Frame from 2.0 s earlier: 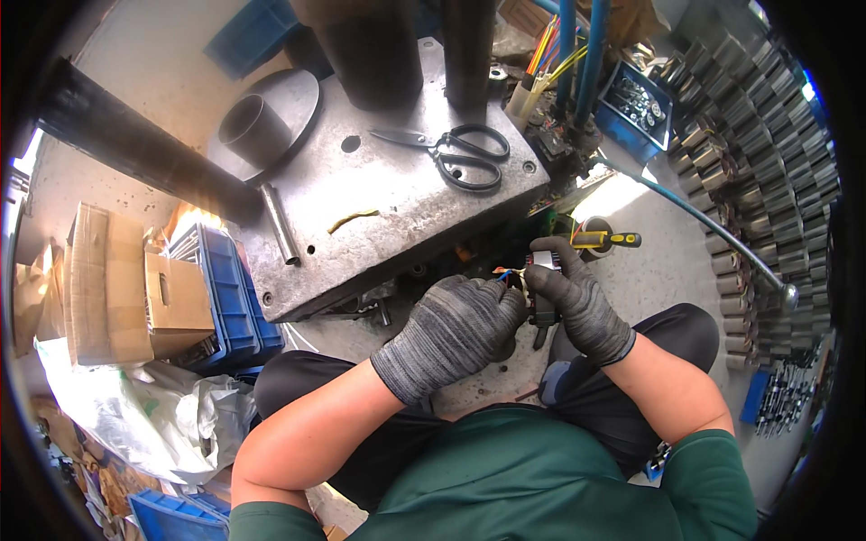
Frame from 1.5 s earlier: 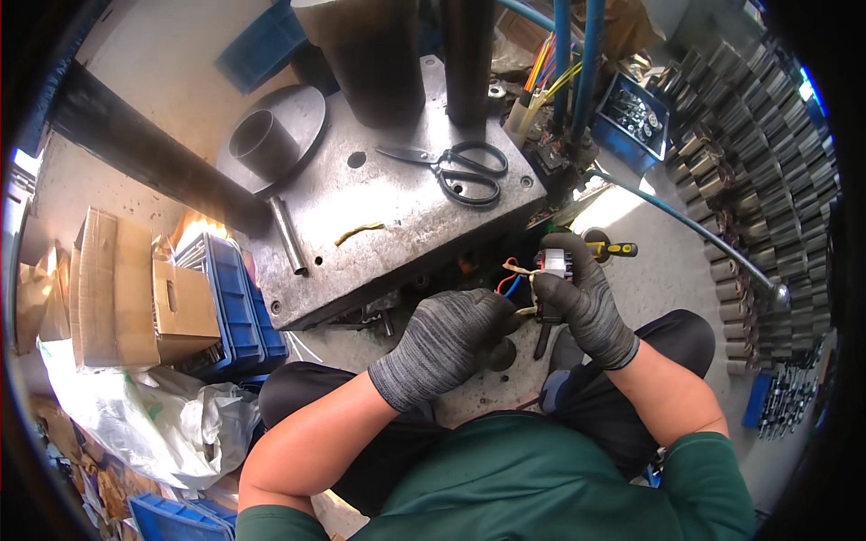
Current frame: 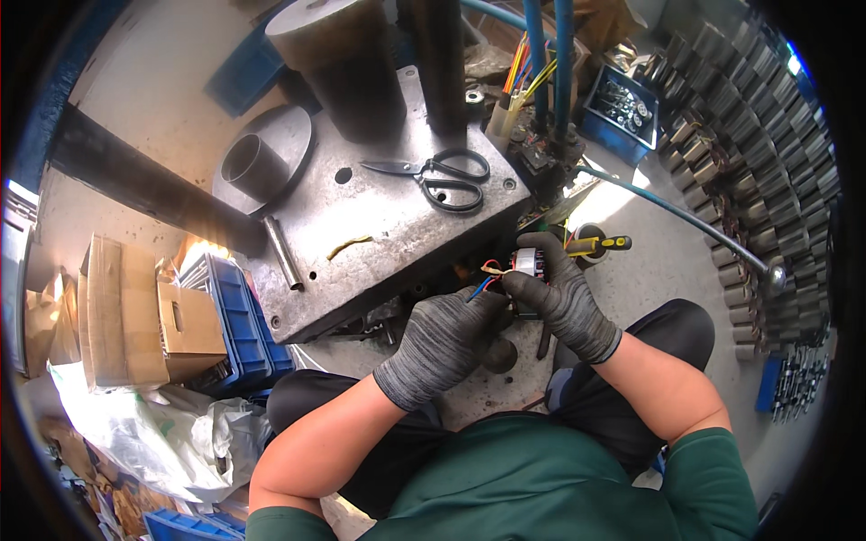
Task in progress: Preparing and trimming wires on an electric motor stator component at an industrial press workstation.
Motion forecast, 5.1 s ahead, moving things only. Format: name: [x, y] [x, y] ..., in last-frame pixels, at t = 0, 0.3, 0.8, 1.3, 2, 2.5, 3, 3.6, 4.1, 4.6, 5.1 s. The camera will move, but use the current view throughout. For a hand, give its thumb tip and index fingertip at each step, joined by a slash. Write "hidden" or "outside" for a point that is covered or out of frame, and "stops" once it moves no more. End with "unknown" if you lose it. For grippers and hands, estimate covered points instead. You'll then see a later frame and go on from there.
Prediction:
motor stator with colored lead wires: [528, 280] [527, 280] [532, 280] [531, 280] [542, 272] [550, 248] [573, 223] [511, 265] [493, 252] [429, 228] [361, 218]
left hand: [504, 321]/[503, 300] [507, 317]/[502, 303] [513, 316]/[509, 305] [516, 320]/[509, 311] [516, 313]/[524, 298] [477, 319]/[469, 312] [462, 345]/[459, 328] [375, 253]/[366, 229] [445, 311]/[446, 279] [433, 268]/[423, 242] [398, 246]/[394, 242]
right hand: [506, 280]/[517, 243] [505, 276]/[515, 242] [515, 272]/[520, 244] [513, 273]/[518, 244] [522, 272]/[530, 236] [542, 242]/[545, 206] [589, 192]/[577, 175] [532, 217]/[492, 235] [523, 209]/[485, 217] [477, 218]/[463, 218] [547, 270]/[542, 256]

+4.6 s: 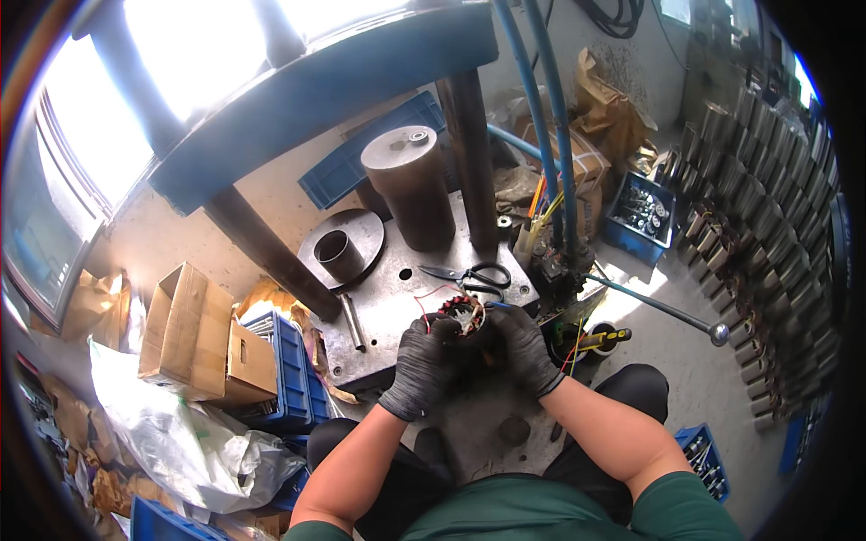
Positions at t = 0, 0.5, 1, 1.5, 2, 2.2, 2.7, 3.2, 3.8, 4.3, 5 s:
motor stator with colored lead wires: [463, 318] [415, 307] [419, 302] [435, 313] [436, 314] [435, 314] [433, 314] [432, 313] [431, 312] [425, 311] [435, 310]
black-handled scissors: [464, 277] [464, 277] [464, 277] [464, 277] [464, 277] [464, 277] [464, 277] [464, 277] [464, 277] [471, 278] [527, 284]
left hand: [463, 347]/[457, 328] [440, 329]/[437, 326] [451, 321]/[450, 309] [471, 342]/[468, 325] [469, 343]/[467, 324] [467, 339]/[465, 322] [468, 340]/[465, 324] [469, 342]/[465, 325] [469, 340]/[464, 323] [454, 330]/[453, 311] [471, 311]/[469, 306]
right hand: [497, 313]/[488, 313] [553, 356]/[550, 346] [503, 341]/[503, 328] [492, 309]/[490, 300] [490, 331]/[495, 332] [492, 328]/[496, 334] [489, 328]/[491, 336] [489, 330]/[491, 344] [506, 294]/[505, 288] [507, 301]/[503, 287] [519, 333]/[520, 289]

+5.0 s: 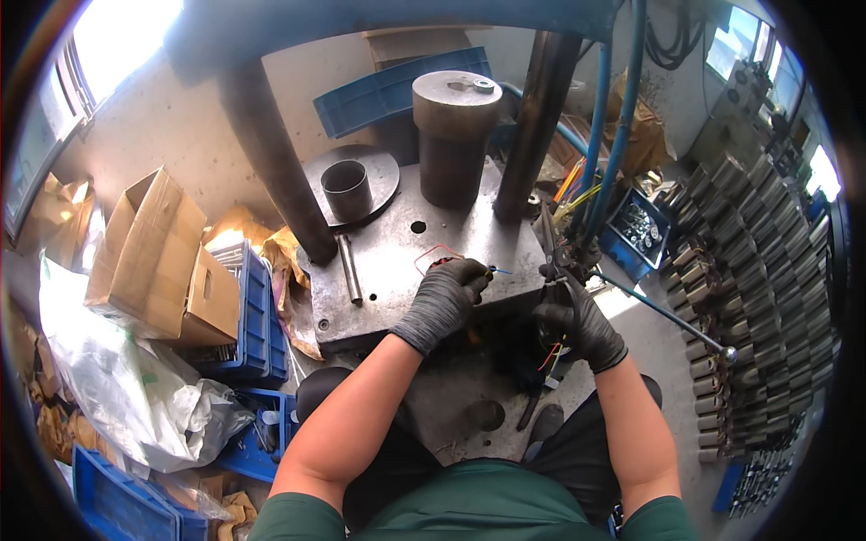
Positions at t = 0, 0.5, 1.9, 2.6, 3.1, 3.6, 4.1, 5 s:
black-handled scissors: [556, 268] [510, 315] [504, 303] [498, 301] [500, 303] [499, 302] [502, 311] [501, 311]
right hand: [540, 316]/[542, 271] [494, 340]/[505, 310] [501, 323]/[506, 299] [499, 322]/[503, 293] [498, 328]/[503, 296] [508, 324]/[507, 290] [492, 337]/[488, 317] [488, 337]/[490, 311]

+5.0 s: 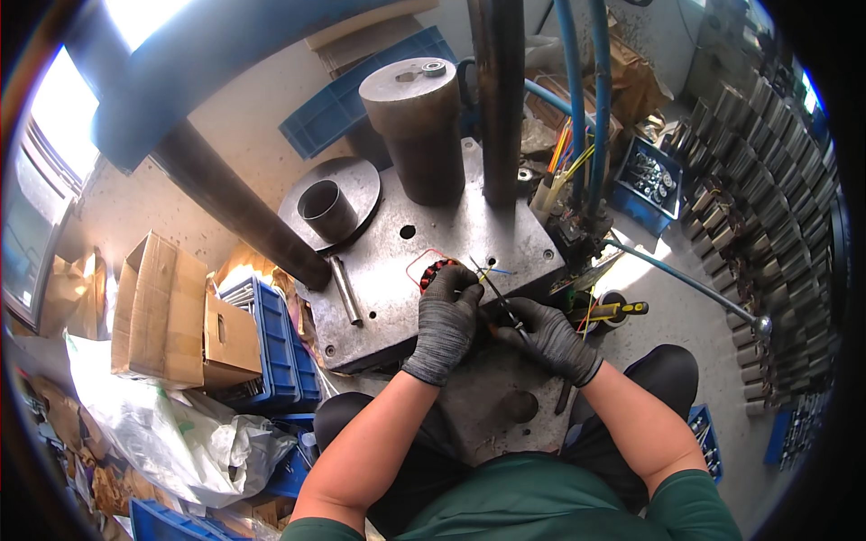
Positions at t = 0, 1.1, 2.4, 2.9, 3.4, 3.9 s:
black-handled scissors: [506, 307] [501, 296] [505, 304] [521, 304] [517, 309] [523, 300]
right hand: [496, 337]/[496, 307] [498, 322]/[499, 292] [501, 331]/[492, 316] [510, 334]/[514, 304] [504, 333]/[511, 305] [512, 323]/[516, 295]

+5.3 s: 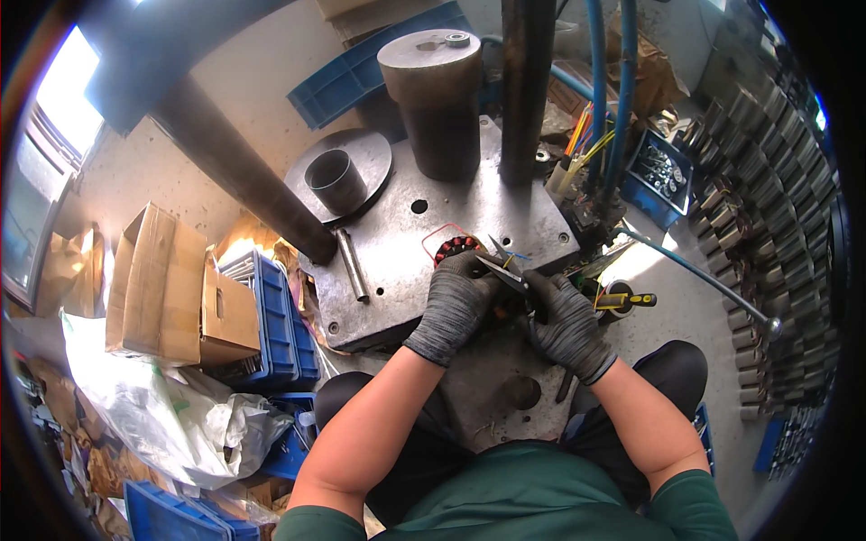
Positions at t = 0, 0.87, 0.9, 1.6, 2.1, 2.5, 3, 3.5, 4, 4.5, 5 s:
black-handled scissors: [524, 284] [523, 292] [524, 292] [521, 285] [522, 293] [523, 287] [524, 294] [523, 293] [527, 280] [529, 227] [524, 223]
right hand: [531, 310]/[527, 274] [520, 319]/[508, 306] [522, 318]/[510, 308] [522, 315]/[522, 277] [516, 315]/[518, 282] [523, 308]/[513, 299] [515, 316]/[520, 289] [516, 321]/[511, 299] [539, 288]/[516, 290] [541, 248]/[535, 219] [521, 286]/[529, 275]

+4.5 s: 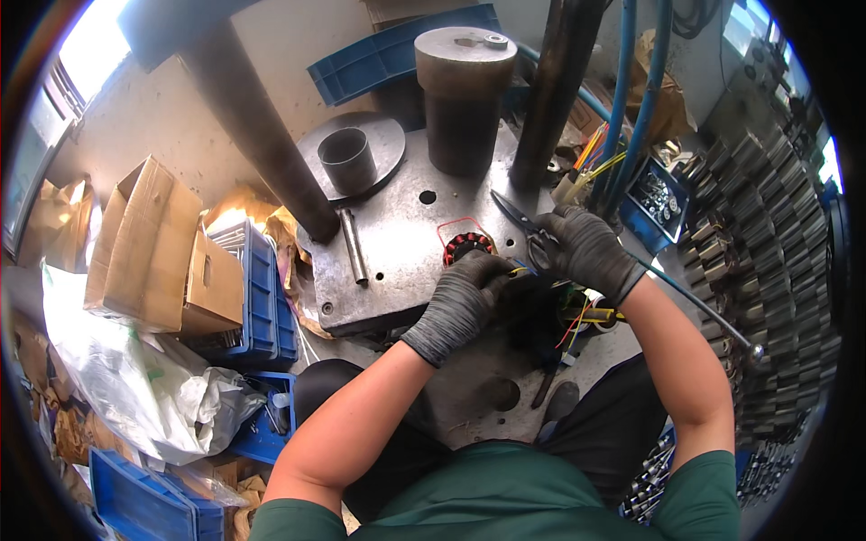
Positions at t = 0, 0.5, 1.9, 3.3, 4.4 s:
motor stator with colored lead wires: [468, 253] [466, 247] [461, 258] [473, 260] [492, 291]
left hand: [501, 278]/[503, 263] [502, 285]/[503, 266] [489, 307]/[492, 295] [508, 304]/[513, 291] [511, 342]/[519, 324]
right hand: [542, 253]/[539, 225] [520, 288]/[528, 277] [514, 311]/[514, 294] [532, 307]/[524, 315] [527, 339]/[520, 348]

